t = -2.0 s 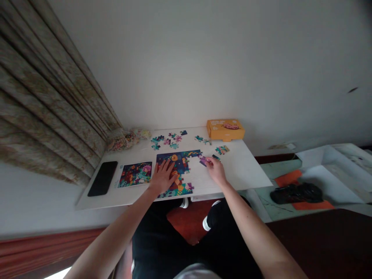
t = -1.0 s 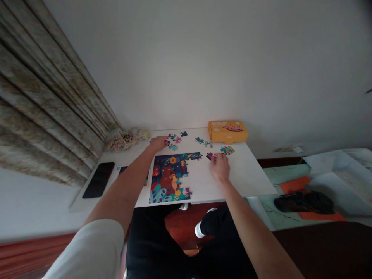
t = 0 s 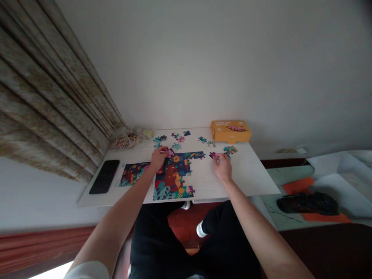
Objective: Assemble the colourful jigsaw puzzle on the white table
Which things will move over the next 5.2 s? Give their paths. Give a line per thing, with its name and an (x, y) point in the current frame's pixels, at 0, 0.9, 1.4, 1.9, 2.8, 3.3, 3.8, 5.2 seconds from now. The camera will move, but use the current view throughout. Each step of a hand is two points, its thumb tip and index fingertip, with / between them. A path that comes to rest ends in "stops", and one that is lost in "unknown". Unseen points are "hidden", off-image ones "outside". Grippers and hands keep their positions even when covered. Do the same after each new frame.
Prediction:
pink puzzle piece with dark edge: (169, 153) (174, 159) (174, 158) (175, 158) (177, 160) hidden hidden (177, 158)
pink flower puzzle piece: (181, 139) hidden hidden (192, 140) (205, 164) (204, 162) stops
left hand: (169, 152)/(169, 149) (172, 158)/(177, 156) (172, 158)/(178, 157) (172, 158)/(177, 156) (178, 158)/(179, 156) (179, 160)/(180, 157) (180, 160)/(180, 158) (176, 161)/(176, 153)
right hand: (215, 157)/(214, 156) (181, 143)/(184, 137) unknown

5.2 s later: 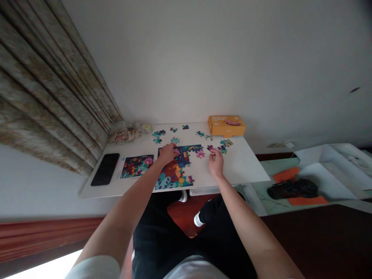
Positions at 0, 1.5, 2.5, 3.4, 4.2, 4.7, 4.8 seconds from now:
pink puzzle piece with dark edge: (176, 151) (206, 154) (207, 153) (204, 151) (207, 153) stops
left hand: (176, 154)/(175, 147) (201, 158)/(203, 153) (203, 160)/(207, 155) (203, 160)/(206, 155) (183, 167)/(183, 158) stops
right hand: (212, 154)/(209, 150) (210, 155)/(206, 152) (212, 151)/(209, 147) (207, 156)/(203, 154) (213, 147)/(214, 146) stops

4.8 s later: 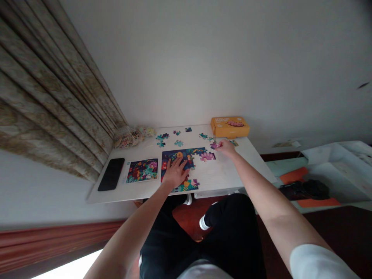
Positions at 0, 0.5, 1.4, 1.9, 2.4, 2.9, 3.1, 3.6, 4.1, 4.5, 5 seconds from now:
purple and magenta puzzle piece: (214, 145) (215, 163) (215, 165) (215, 165) (215, 164) (214, 165) hidden hidden hidden (214, 164) (214, 164)
left hand: (188, 169)/(187, 161) (187, 169)/(187, 161) (206, 165)/(210, 159) (205, 164)/(210, 158) (205, 165)/(211, 159) (206, 165)/(211, 159) (205, 165)/(210, 158) (205, 165)/(210, 159) (205, 165)/(210, 159) (206, 165)/(212, 161) (205, 165)/(212, 161)
right hand: (214, 149)/(217, 147) (214, 159)/(216, 155) (213, 168)/(213, 159) (214, 167)/(216, 158) (213, 166)/(214, 160) (211, 166)/(211, 161) (211, 168)/(207, 163) (212, 168)/(207, 163) (210, 168)/(207, 162) (227, 153)/(229, 150) (226, 155)/(227, 152)

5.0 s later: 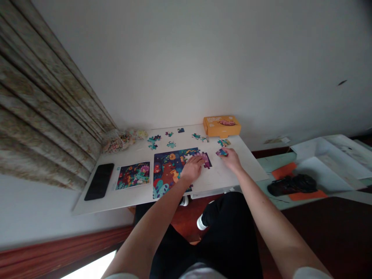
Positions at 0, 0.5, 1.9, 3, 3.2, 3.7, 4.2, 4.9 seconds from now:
purple and green puzzle piece: (222, 153) (212, 172) stops
green and orange puzzle piece: (226, 142) (226, 142) (226, 142) (226, 142) (216, 145) (204, 143) stops
teal and pink puzzle piece: (221, 143) (221, 143) (221, 143) (221, 143) (222, 143) (222, 142) (223, 145) (201, 171)
left hand: (198, 166)/(205, 161) (199, 168)/(207, 165) (201, 167)/(208, 168) (180, 177)/(181, 170) (180, 177)/(181, 170) (180, 177)/(181, 170) (179, 176)/(181, 169) (200, 174)/(203, 164)
right hand: (219, 154)/(220, 151) (213, 171)/(213, 169) (207, 174)/(207, 169) (225, 144)/(228, 140) (214, 146)/(216, 144) (220, 144)/(223, 141) (222, 143)/(223, 141) (201, 168)/(203, 163)

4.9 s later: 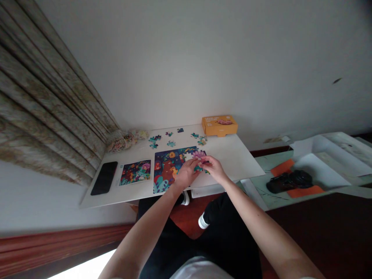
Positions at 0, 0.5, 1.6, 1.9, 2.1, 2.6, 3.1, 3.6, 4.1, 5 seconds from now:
left hand: (198, 171)/(201, 161) (198, 169)/(201, 164) (201, 168)/(204, 162) (205, 170)/(204, 161) (206, 171)/(204, 161) (208, 170)/(204, 160) (209, 173)/(203, 163) (208, 169)/(204, 160) (208, 169)/(204, 161) (178, 180)/(177, 170)
right hand: (199, 164)/(200, 160) (205, 157)/(203, 157) (206, 159)/(202, 156) (206, 159)/(202, 156) (206, 159)/(202, 156) (205, 159)/(202, 156) (205, 159)/(202, 156) (205, 159)/(202, 156) (206, 159)/(202, 156) (174, 140)/(174, 137)

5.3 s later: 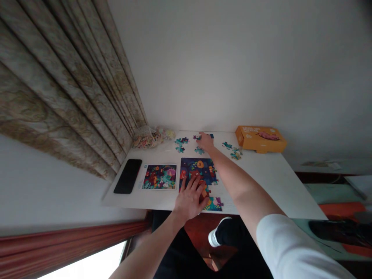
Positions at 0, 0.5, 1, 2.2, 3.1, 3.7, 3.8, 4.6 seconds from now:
teal, purple and white puzzle piece: (197, 138) (206, 141) (244, 183) (232, 188) (234, 187) (238, 184) (237, 185) (229, 187)
left hand: (207, 197)/(205, 184) (206, 196)/(205, 183) (205, 190)/(206, 180) (218, 199)/(221, 184) (203, 186)/(207, 179) (203, 187)/(205, 179) (203, 187)/(206, 179) (220, 191)/(217, 181)
right hand: (197, 140)/(198, 134) (204, 144)/(205, 141) (243, 186)/(242, 177) (232, 188)/(231, 183) (233, 188)/(230, 182) (236, 185)/(234, 181) (235, 186)/(233, 181) (230, 190)/(227, 184)

